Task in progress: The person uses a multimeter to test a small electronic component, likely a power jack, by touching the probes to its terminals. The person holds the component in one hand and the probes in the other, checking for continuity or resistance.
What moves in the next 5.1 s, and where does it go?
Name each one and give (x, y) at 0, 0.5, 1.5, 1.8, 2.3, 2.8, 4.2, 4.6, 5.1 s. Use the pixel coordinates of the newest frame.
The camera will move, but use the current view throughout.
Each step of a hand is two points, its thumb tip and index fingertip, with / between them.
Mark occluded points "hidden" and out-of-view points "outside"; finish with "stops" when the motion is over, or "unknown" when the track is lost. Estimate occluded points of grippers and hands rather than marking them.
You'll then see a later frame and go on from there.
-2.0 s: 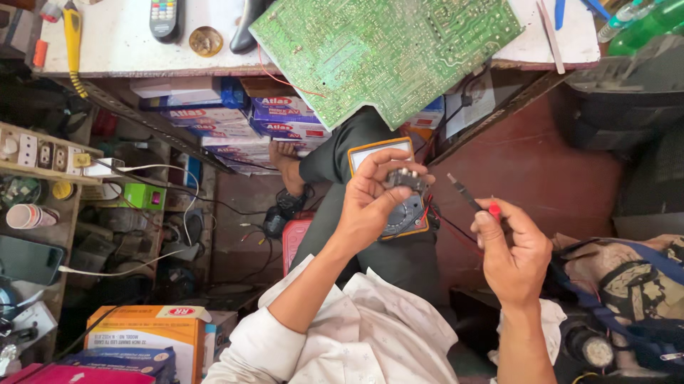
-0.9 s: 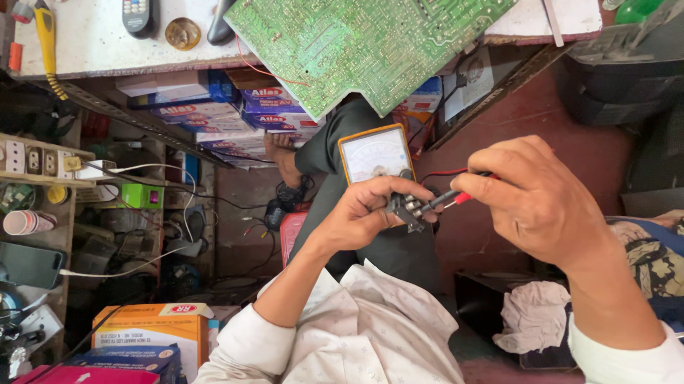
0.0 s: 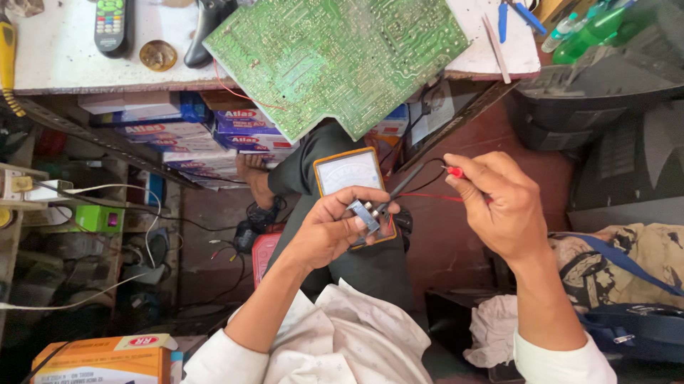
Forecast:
small black AV jack component: (367, 215) (373, 218) (360, 215) (362, 219) (374, 198) (374, 186) (443, 230) (439, 230) (437, 230)
red multimeter probe: (460, 174) (441, 192) (432, 193) (425, 202) (423, 218) (419, 212) (489, 252) (481, 250) (480, 251)
black multimeter probe: (406, 182) (406, 199) (400, 199) (399, 205) (385, 164) (380, 154) (444, 202) (441, 203) (437, 204)
left hand: (365, 221)/(382, 197) (373, 225)/(393, 201) (360, 222)/(379, 200) (363, 226)/(381, 205) (374, 205)/(381, 179) (376, 194)/(377, 166) (446, 236)/(448, 213) (444, 233)/(443, 213) (440, 233)/(441, 214)
right hand: (450, 179)/(452, 156) (427, 195)/(423, 172) (435, 191)/(421, 181) (430, 199)/(412, 189) (422, 221)/(419, 198) (412, 206)/(407, 192) (491, 255)/(492, 246) (483, 247)/(482, 248) (479, 246)/(478, 247)

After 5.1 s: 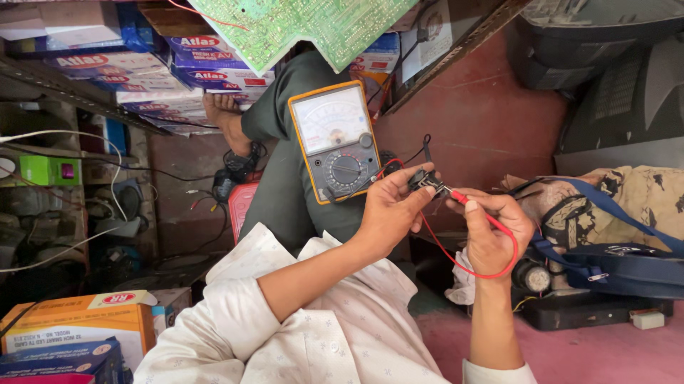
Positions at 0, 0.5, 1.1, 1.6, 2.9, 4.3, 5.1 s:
small black AV jack component: (426, 183) (426, 184) (425, 186) (425, 187) (423, 186) (424, 194) (420, 200)
red multimeter probe: (472, 206) (468, 207) (470, 206) (472, 206) (468, 207) (502, 188) (497, 179)
black multimeter probe: (427, 155) (426, 150) (427, 146) (436, 150) (435, 153) (449, 156) (480, 180)
left hand: (430, 188)/(431, 166) (431, 191)/(430, 166) (430, 195)/(432, 167) (430, 194)/(433, 166) (429, 193)/(432, 168) (425, 200)/(435, 174) (418, 208)/(423, 187)
right hand: (472, 201)/(471, 202) (468, 203)/(468, 203) (472, 199)/(469, 202) (478, 201)/(474, 200) (465, 204)/(464, 198) (503, 187)/(500, 172) (481, 184)/(482, 172)

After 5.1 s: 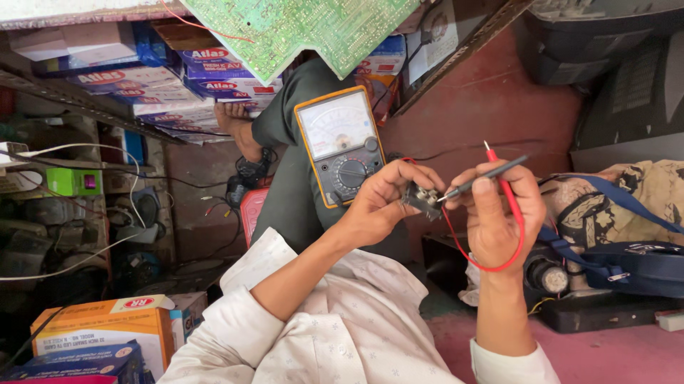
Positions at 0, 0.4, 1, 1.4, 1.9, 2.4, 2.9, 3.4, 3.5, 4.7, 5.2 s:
small black AV jack component: (423, 199) (424, 203) (424, 201) (426, 204) (426, 201) (427, 203) (425, 203) (422, 204) (423, 199) (423, 181) (421, 180)
red multimeter probe: (500, 177) (512, 197) (506, 201) (496, 192) (498, 185) (504, 191) (489, 183) (484, 183) (490, 184) (468, 209) (460, 209)
black multimeter probe: (483, 178) (491, 194) (486, 201) (479, 188) (479, 183) (484, 187) (476, 180) (472, 177) (470, 178) (447, 146) (446, 147)
left hand: (422, 208)/(426, 186) (418, 204)/(430, 195) (420, 203)/(430, 192) (425, 209)/(437, 188) (425, 206)/(441, 178) (425, 210)/(440, 187) (423, 209)/(438, 190) (423, 211)/(446, 184) (422, 205)/(444, 181) (427, 188)/(435, 160) (427, 188)/(434, 159)
right hand: (484, 182)/(485, 170) (486, 198)/(493, 188) (473, 203)/(484, 197) (474, 190)/(478, 183) (476, 185)/(477, 178) (484, 189)/(489, 179) (473, 184)/(475, 178) (468, 181)/(469, 181) (482, 177)/(474, 179) (462, 204)/(465, 198) (449, 203)/(456, 193)

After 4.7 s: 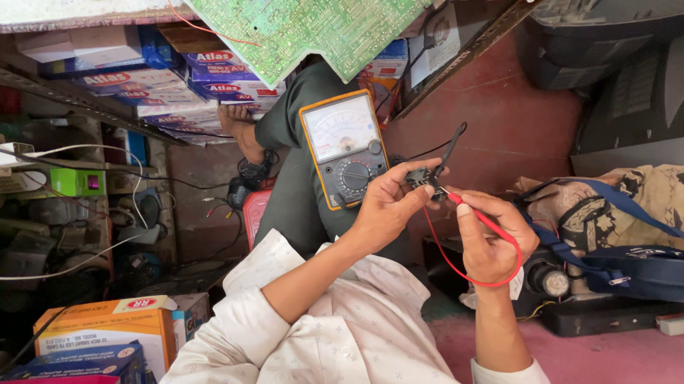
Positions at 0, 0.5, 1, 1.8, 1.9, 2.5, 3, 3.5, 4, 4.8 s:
red multimeter probe: (470, 210) (463, 210) (463, 208) (466, 201) (467, 202) (460, 203) (494, 188) (476, 189) (473, 188) (468, 185)
right hand: (465, 206)/(468, 200) (452, 204)/(459, 194) (453, 199)/(459, 187) (458, 196)/(463, 184) (461, 197)/(465, 184) (452, 199)/(454, 188) (492, 195)/(492, 171) (449, 197)/(460, 177) (449, 193)/(458, 174) (467, 186)/(460, 170)

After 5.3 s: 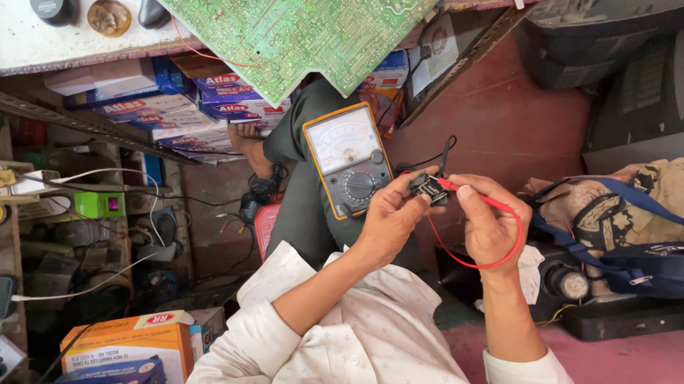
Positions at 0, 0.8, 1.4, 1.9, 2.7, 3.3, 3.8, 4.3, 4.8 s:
small black AV jack component: (430, 189) (428, 191) (388, 189) (316, 124) (198, 9) outside outside outside outside
red multimeter probe: (467, 193) (467, 195) (444, 178) (410, 124) (412, 116) (424, 117) (425, 123) stops
black multimeter probe: (444, 160) (445, 161) (419, 190) (383, 130) (394, 115) (405, 114) (405, 121) stops
left hand: (427, 197)/(435, 168) (426, 199)/(435, 170) (376, 197)/(411, 180) (302, 134)/(330, 107) (181, 16)/outside outside outside outside outside
right hand: (467, 191)/(458, 179) (468, 194)/(457, 183) (435, 188)/(417, 167) (386, 139)/(385, 117) (391, 123)/(392, 105) (400, 123)/(405, 105) (400, 130)/(404, 113) stops

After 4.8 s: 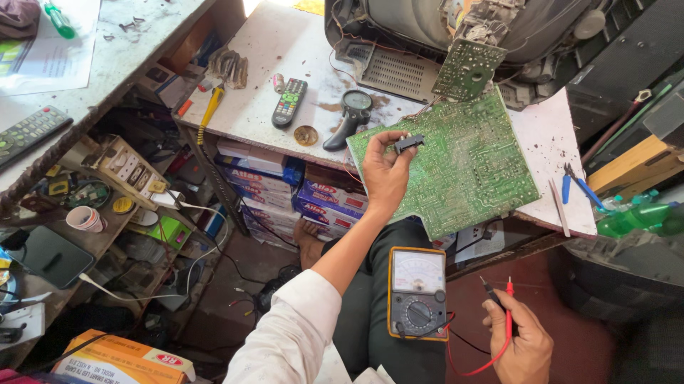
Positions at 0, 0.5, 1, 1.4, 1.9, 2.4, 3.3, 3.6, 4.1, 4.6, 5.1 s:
small black AV jack component: (408, 143) (428, 218) (437, 257) (442, 275) (452, 301) (453, 314) (444, 330) (437, 332) (433, 339) (475, 353) (413, 348)
red multimeter probe: (509, 306) (515, 309) (514, 293) (520, 284) (504, 282) (497, 292) (475, 309) (464, 315) (467, 319) (512, 331) (442, 325)
black multimeter probe: (494, 297) (498, 299) (494, 284) (491, 281) (469, 288) (464, 297) (452, 315) (448, 320) (445, 324) (499, 341) (426, 329)
left hand: (413, 147)/(401, 132) (426, 224)/(422, 207) (438, 273)/(434, 245) (442, 287)/(441, 261) (448, 314)/(451, 287) (445, 320)/(447, 295) (435, 328)/(437, 311) (431, 324)/(433, 311) (426, 334)/(429, 315) (471, 345)/(475, 337) (404, 337)/(411, 328)
right hand: (489, 305)/(493, 291) (495, 307)/(501, 292) (489, 288)/(497, 274) (496, 287)/(495, 270) (497, 306)/(479, 278) (490, 316)/(472, 290) (461, 321)/(456, 309) (450, 328)/(446, 315) (451, 329)/(446, 315) (497, 341)/(492, 332) (429, 336)/(431, 323)

